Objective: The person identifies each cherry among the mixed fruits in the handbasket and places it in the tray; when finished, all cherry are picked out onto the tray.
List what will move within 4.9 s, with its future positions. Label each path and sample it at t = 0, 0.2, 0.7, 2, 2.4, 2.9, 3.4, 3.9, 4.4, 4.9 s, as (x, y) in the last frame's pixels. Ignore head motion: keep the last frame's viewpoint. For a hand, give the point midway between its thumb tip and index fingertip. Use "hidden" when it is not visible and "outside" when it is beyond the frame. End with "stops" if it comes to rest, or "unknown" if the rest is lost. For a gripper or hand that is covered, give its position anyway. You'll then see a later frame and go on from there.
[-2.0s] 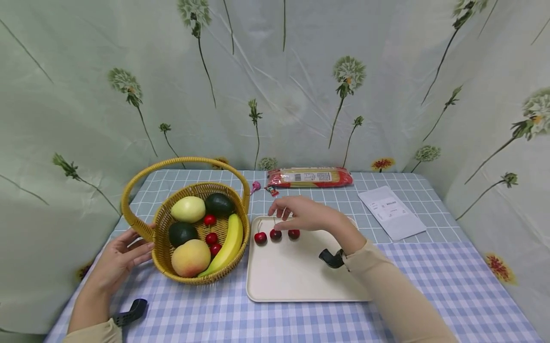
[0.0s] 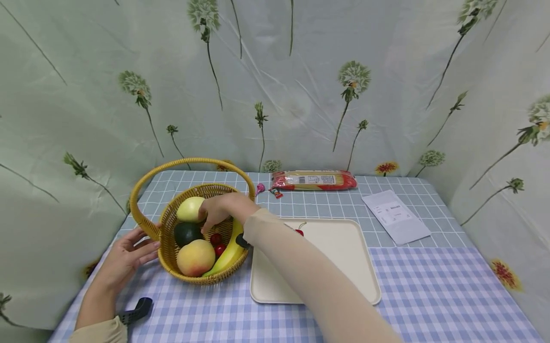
red cherry: hidden hidden hidden hidden hidden (225, 224) (247, 220) (284, 217) (314, 224) (319, 230)
right hand: (195, 228) (198, 231) (210, 231) (219, 222) (215, 237) (216, 235) (236, 232) (273, 224) (306, 231) (311, 236)

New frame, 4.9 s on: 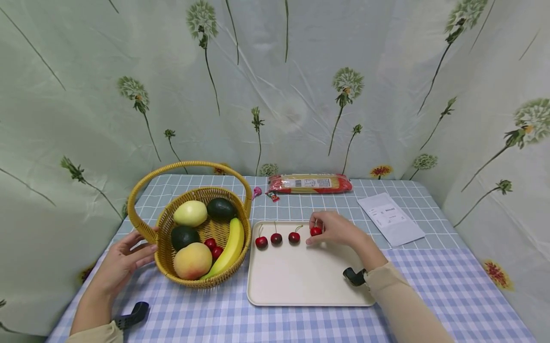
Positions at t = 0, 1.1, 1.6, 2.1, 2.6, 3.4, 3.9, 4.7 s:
right hand: (308, 238) (304, 244) (308, 234) (284, 233) (241, 241) (209, 240) (200, 241) (201, 244)

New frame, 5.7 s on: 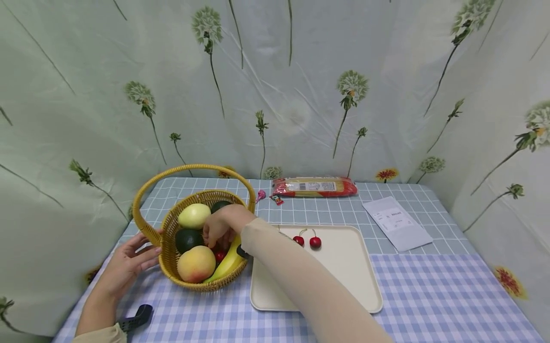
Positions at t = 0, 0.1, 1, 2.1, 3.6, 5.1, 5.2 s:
red cherry: hidden hidden (212, 225) (276, 224) (329, 239) (330, 243) (330, 243)
right hand: (205, 249) (205, 248) (203, 232) (270, 228) (324, 242) (319, 236) (313, 236)

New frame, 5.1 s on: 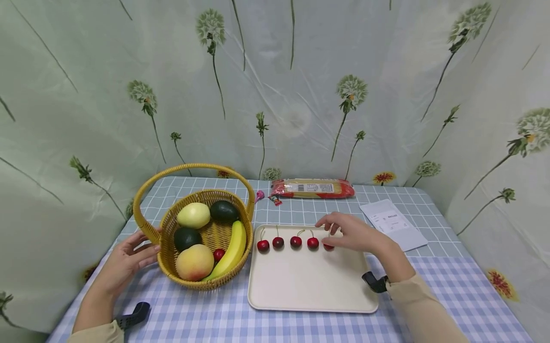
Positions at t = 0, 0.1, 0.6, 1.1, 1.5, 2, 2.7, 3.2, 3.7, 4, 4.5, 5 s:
right hand: (317, 236) (311, 236) (275, 240) (249, 238) (224, 239) (204, 239) (203, 247) (207, 255) (213, 259) stops

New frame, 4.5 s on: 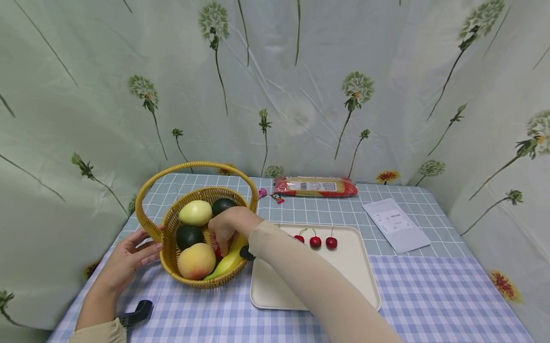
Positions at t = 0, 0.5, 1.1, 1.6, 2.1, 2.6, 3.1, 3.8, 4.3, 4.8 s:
red cherry: (217, 252) (216, 249) (215, 241) (220, 241) (224, 237) (241, 232) (279, 226) (348, 225) (350, 240) (349, 244)
right hand: (218, 256) (217, 256) (209, 248) (214, 248) (218, 244) (235, 239) (273, 232) (343, 231) (345, 247) (345, 250)

